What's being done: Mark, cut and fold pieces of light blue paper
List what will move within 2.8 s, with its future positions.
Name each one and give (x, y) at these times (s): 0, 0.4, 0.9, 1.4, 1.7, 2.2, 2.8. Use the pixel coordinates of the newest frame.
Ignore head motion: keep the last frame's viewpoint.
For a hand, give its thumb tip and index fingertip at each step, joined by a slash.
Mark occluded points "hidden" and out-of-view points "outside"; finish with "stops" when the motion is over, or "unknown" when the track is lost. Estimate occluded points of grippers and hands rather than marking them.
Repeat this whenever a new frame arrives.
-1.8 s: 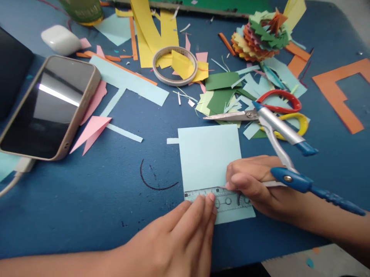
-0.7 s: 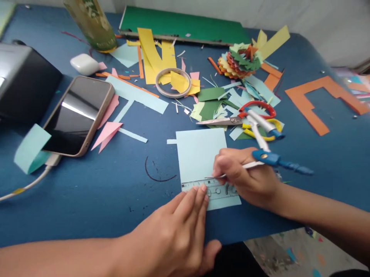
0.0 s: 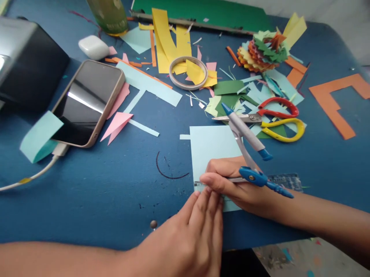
clear plastic ruler: (249, 187) (248, 188) (246, 188) (246, 187) (268, 192) (247, 190) (261, 198)
blue and silver drawing compass with pen: (253, 173) (265, 177) (291, 173) (304, 157) outside (324, 225) (334, 212)
left hand: (213, 239)/(225, 208) (211, 238)/(224, 208) (212, 236)/(226, 205) (218, 238)/(227, 204) (228, 201)/(223, 190) (236, 158)/(216, 122) (217, 139)/(206, 136)
right hand: (199, 176)/(225, 192) (209, 173)/(233, 194) (232, 168)/(248, 188) (250, 157)/(245, 180) (358, 159)/(299, 169) (283, 203)/(312, 211) (299, 204)/(323, 199)

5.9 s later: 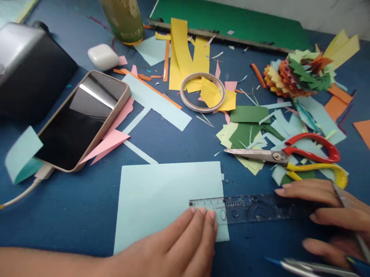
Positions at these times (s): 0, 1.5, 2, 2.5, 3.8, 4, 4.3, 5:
light blue paper sheet: (172, 204) (172, 204) (172, 204) (172, 204) (223, 253) (231, 262) (248, 264) (241, 250)
clear plastic ruler: (254, 209) (260, 215) (269, 219) (289, 247) (262, 226) (255, 224) (253, 214) (242, 168)
blue and silver drawing compass with pen: (356, 265) (288, 218) (306, 194) hidden hidden hidden hidden hidden
left hand: (210, 261)/(220, 238) (207, 259)/(222, 230) (213, 266)/(224, 231) (193, 216)/(190, 180) unknown
right hand: (297, 232)/(313, 226) (217, 205)/(247, 228) (250, 192)/(242, 208) unknown

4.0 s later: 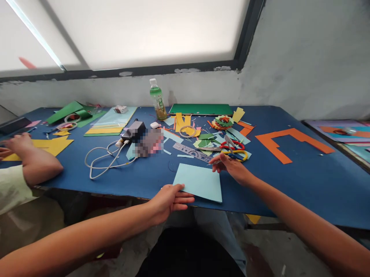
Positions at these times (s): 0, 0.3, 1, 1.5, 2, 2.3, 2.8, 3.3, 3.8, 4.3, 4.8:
clear plastic ruler: (194, 152) (194, 152) (206, 155) (194, 153) (225, 172) (228, 175) (228, 174) (228, 175) (225, 172) stops
blue and silver drawing compass with pen: (230, 152) (235, 155) (248, 148) (248, 144) (272, 163) (270, 179) (264, 180) (264, 180) (252, 154) (211, 148) (212, 152)
left hand: (186, 183)/(188, 188) (188, 191)/(183, 198) (193, 158)/(195, 150) (189, 149)/(188, 150) (206, 176)/(212, 173) (211, 182)/(217, 177) (209, 181)/(216, 175) (208, 183)/(215, 176) (208, 181)/(214, 174) (208, 181)/(214, 174) (210, 186)/(214, 174)
right hand: (220, 152)/(210, 165) (223, 157)/(212, 166) (233, 144)/(226, 153) (228, 141)/(229, 146) (242, 163)/(253, 163) (244, 172)/(254, 170) (244, 176)/(256, 173) (244, 177)/(254, 172) (242, 151)/(235, 157) (197, 147)/(199, 162) (197, 152)/(198, 163)

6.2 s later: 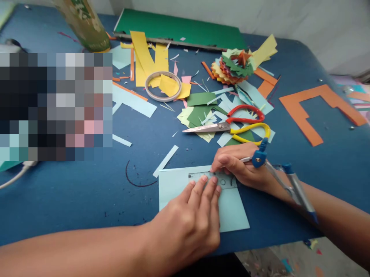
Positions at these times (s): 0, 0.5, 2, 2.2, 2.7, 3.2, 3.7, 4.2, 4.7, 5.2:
light blue paper sheet: (201, 198) (201, 198) (201, 198) (201, 198) (201, 198) (201, 198) (201, 198) (202, 201) (208, 212) (206, 191)
clear plastic ruler: (236, 178) (235, 178) (237, 178) (239, 181) (237, 178) (235, 179) (243, 185) (241, 188) (241, 180) (227, 181)
blue and silver drawing compass with pen: (261, 159) (260, 154) (298, 146) (307, 151) (227, 153) (227, 162) (315, 188) (273, 208) (278, 195) (264, 203)
left hand: (214, 214)/(222, 188) (213, 215)/(223, 190) (215, 217)/(224, 193) (217, 222)/(226, 197) (217, 219)/(222, 194) (217, 218)/(222, 193) (201, 201)/(203, 183) (186, 187)/(178, 186) (187, 237)/(175, 234) (185, 230)/(175, 235)
right hand: (218, 157)/(215, 175) (219, 155)/(217, 175) (275, 142)/(230, 167) (242, 139)/(228, 162) (184, 161)/(196, 177) (183, 169)/(200, 183) (253, 167)/(234, 168) (251, 194)/(260, 190) (258, 187)/(263, 179) (243, 191)/(251, 186)

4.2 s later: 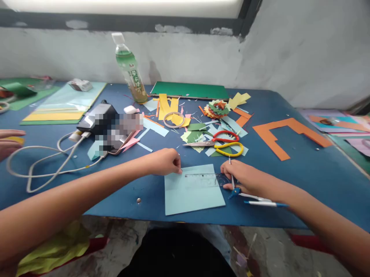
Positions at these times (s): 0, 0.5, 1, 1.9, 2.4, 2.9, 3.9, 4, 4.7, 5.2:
light blue paper sheet: (193, 189) (195, 194) (195, 180) stops
clear plastic ruler: (219, 180) (219, 175) (209, 174) (209, 171) (210, 172) (210, 172) (205, 169) stops
blue and silver drawing compass with pen: (238, 193) (241, 184) (230, 188) (226, 186) (228, 188) (228, 187) (226, 155) (218, 149) (200, 153) (201, 155)
left hand: (181, 172)/(178, 172) (179, 196)/(173, 196) (179, 194)/(173, 197) (188, 186)/(197, 181) (187, 183)/(197, 182) (187, 186)/(197, 183) (187, 190)/(197, 180) stops
right hand: (226, 185)/(229, 180) (230, 180)/(230, 173) (219, 181)/(222, 176) (219, 177)/(222, 178) (222, 181)/(224, 180) (221, 179)/(225, 179) (219, 150)/(216, 160) (211, 145)/(200, 162) (174, 159)/(185, 167) (174, 162)/(184, 170)

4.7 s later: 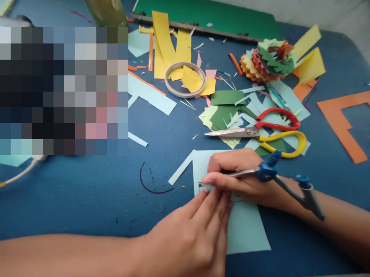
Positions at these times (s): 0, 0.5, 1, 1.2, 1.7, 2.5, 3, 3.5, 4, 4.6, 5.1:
clear plastic ruler: (256, 189) (254, 188) (253, 188) (255, 189) (254, 187) (255, 186) (255, 187) (255, 186) (255, 187) (260, 199) (253, 194)
blue and silver drawing compass with pen: (269, 172) (268, 176) (277, 182) (287, 183) (297, 180) (299, 177) (303, 173) (303, 173) (304, 177) hidden (354, 249)
left hand: (224, 238)/(236, 212) (223, 235)/(235, 210) (223, 236)/(236, 207) (223, 233)/(235, 205) (219, 235)/(234, 210) (217, 235)/(235, 212) (215, 235)/(234, 213) (216, 236)/(234, 213) (217, 234)/(237, 211) (229, 223)/(234, 202) (220, 183)/(209, 154)
right hand: (199, 178)/(217, 189) (199, 183)/(215, 193) (209, 182)/(220, 193) (219, 182)/(229, 192) (227, 182)/(237, 191) (228, 180)/(240, 190) (232, 177)/(247, 187) (230, 178)/(248, 188) (225, 179)/(244, 188) unknown

